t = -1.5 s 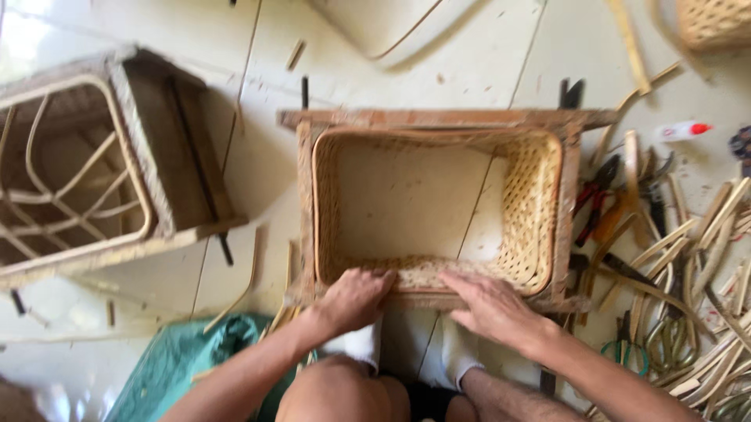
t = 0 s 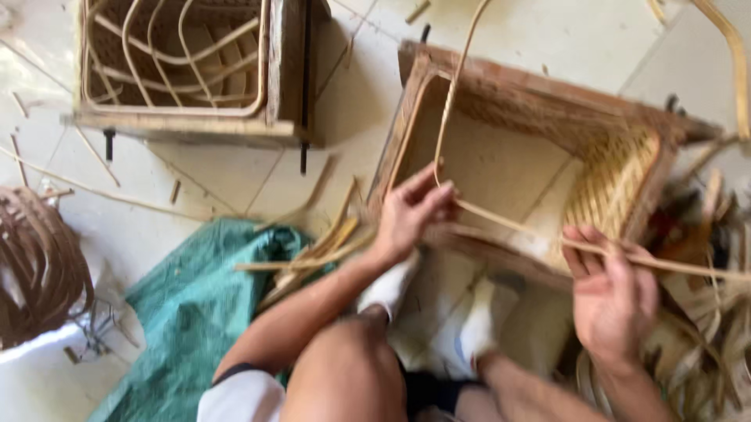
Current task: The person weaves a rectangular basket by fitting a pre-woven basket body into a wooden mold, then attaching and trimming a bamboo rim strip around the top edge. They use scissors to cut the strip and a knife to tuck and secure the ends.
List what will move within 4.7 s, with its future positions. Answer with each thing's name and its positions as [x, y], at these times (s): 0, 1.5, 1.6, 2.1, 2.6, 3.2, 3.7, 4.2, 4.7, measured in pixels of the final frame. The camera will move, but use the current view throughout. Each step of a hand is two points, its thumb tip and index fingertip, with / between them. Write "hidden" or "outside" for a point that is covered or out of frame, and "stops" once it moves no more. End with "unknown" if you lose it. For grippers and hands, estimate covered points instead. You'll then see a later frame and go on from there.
long bent bamboo rim strip: [499, 219] [519, 241] [522, 235] [531, 255] [539, 256] [527, 247] [527, 250] [507, 253] [509, 234]
left hand: [445, 189]/[442, 163] [415, 246]/[419, 210] [416, 243]/[420, 208] [415, 237]/[419, 206] [422, 235]/[425, 206] [421, 229]/[423, 202] [426, 230]/[425, 205] [413, 233]/[419, 207] [411, 230]/[410, 203]
right hand: [620, 251]/[612, 243] [687, 198]/[676, 207] [680, 189]/[678, 196] [683, 200]/[686, 224] [691, 202]/[686, 223] [680, 207]/[669, 226] [667, 216]/[659, 230] [650, 227]/[650, 240] [514, 83]/[545, 71]

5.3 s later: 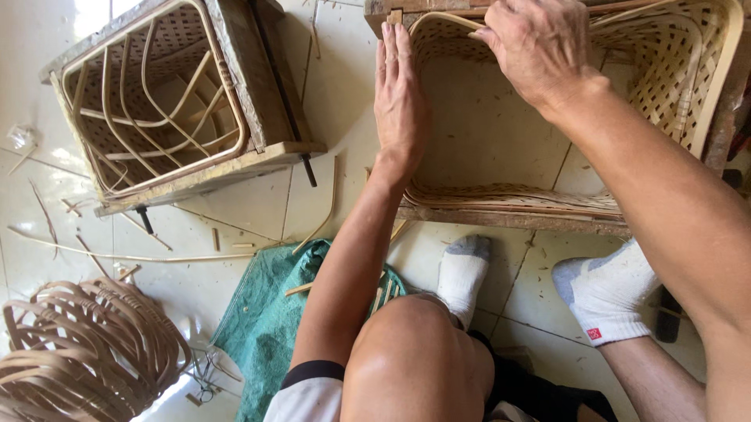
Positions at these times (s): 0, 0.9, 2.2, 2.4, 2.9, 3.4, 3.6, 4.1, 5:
long bent bamboo rim strip: [540, 205] [536, 210] [557, 216] [543, 210] [549, 208] [546, 210] [552, 217] [532, 219] [513, 239]
left hand: [404, 87]/[396, 30] [403, 87]/[366, 35] [540, 38]/[552, 29] [535, 47]/[546, 38] [540, 66]/[538, 67] [542, 61]/[541, 61] [543, 61]/[551, 52] [550, 81]/[556, 73] [617, 250]/[603, 234]
right hand: [483, 44]/[506, 40] [484, 47]/[504, 49] [712, 102]/outside [690, 93]/[726, 109] [707, 87]/[725, 102] [705, 94]/[726, 92] [705, 97]/[741, 86] [702, 232]/[669, 221] [673, 247]/[666, 232]

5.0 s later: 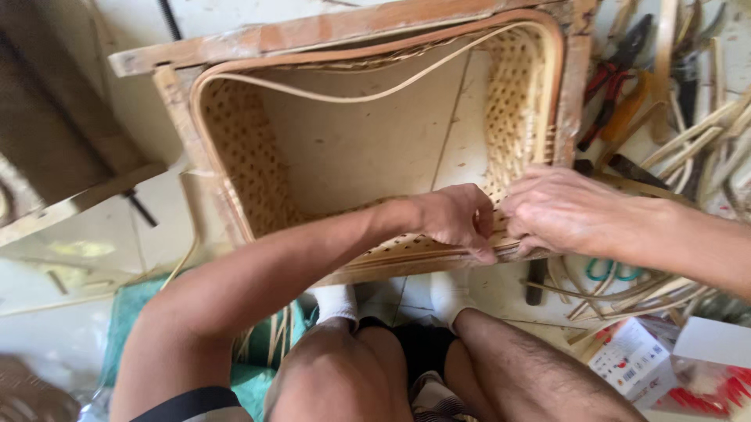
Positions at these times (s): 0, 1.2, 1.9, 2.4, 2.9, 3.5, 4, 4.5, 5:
long bent bamboo rim strip: [393, 256] [372, 263] [384, 242] [378, 240] [377, 245] [390, 231] [387, 239] [370, 236] [390, 233]
left hand: [486, 262]/[479, 237] [267, 144]/[177, 95] [399, 70]/outside [382, 70]/outside [372, 55]/outside [367, 55]/[349, 54] [379, 59]/outside [395, 48]/outside [400, 47]/outside
right hand: [534, 256]/[530, 238] [354, 98]/[354, 100] [368, 269]/[373, 240] [366, 255]/[368, 241] [369, 252]/[367, 234] outside/[488, 2] [482, 29]/[469, 31] [362, 279]/[336, 231] [369, 281]/[345, 239]

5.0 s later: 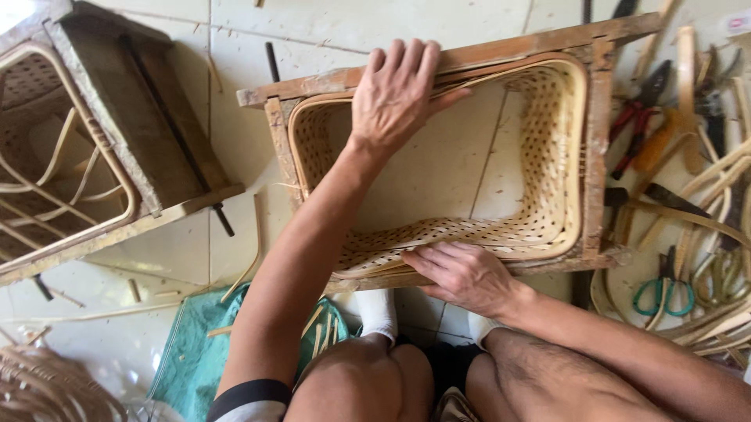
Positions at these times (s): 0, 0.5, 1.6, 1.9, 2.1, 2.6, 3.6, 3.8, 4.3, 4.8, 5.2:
long bent bamboo rim strip: [452, 249] [437, 257] [417, 259] [419, 258] [424, 258] [420, 260] [432, 258] [430, 256] [426, 262] [430, 257] [424, 262]
left hand: [468, 95]/[425, 49] [467, 107]/[422, 55] [299, 268]/[282, 236] [310, 278]/[297, 235] [325, 280]/[301, 240] [319, 276]/[301, 237] [378, 308]/[347, 273] [378, 296]/[346, 267] [318, 264]/[304, 230] [311, 232]/[294, 200] [312, 236]/[293, 201]
right hand: [426, 294]/[408, 253] [513, 245]/[509, 206] [407, 277]/[400, 246] [324, 258]/[340, 250] [305, 229]/[322, 229] [293, 203]/[328, 203] [405, 279]/[413, 256] [405, 276]/[411, 254] [293, 211]/[314, 214] [287, 192]/[296, 176] [294, 193]/[282, 179]

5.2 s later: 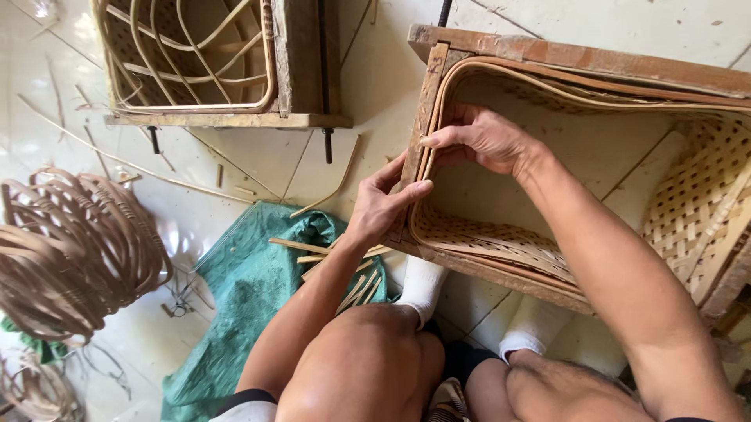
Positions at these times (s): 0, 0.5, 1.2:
left hand: [427, 187]/[415, 151] [429, 179]/[407, 141] [416, 167]/[398, 149]
right hand: [434, 140]/[424, 125] [432, 139]/[429, 126] [441, 144]/[439, 147]

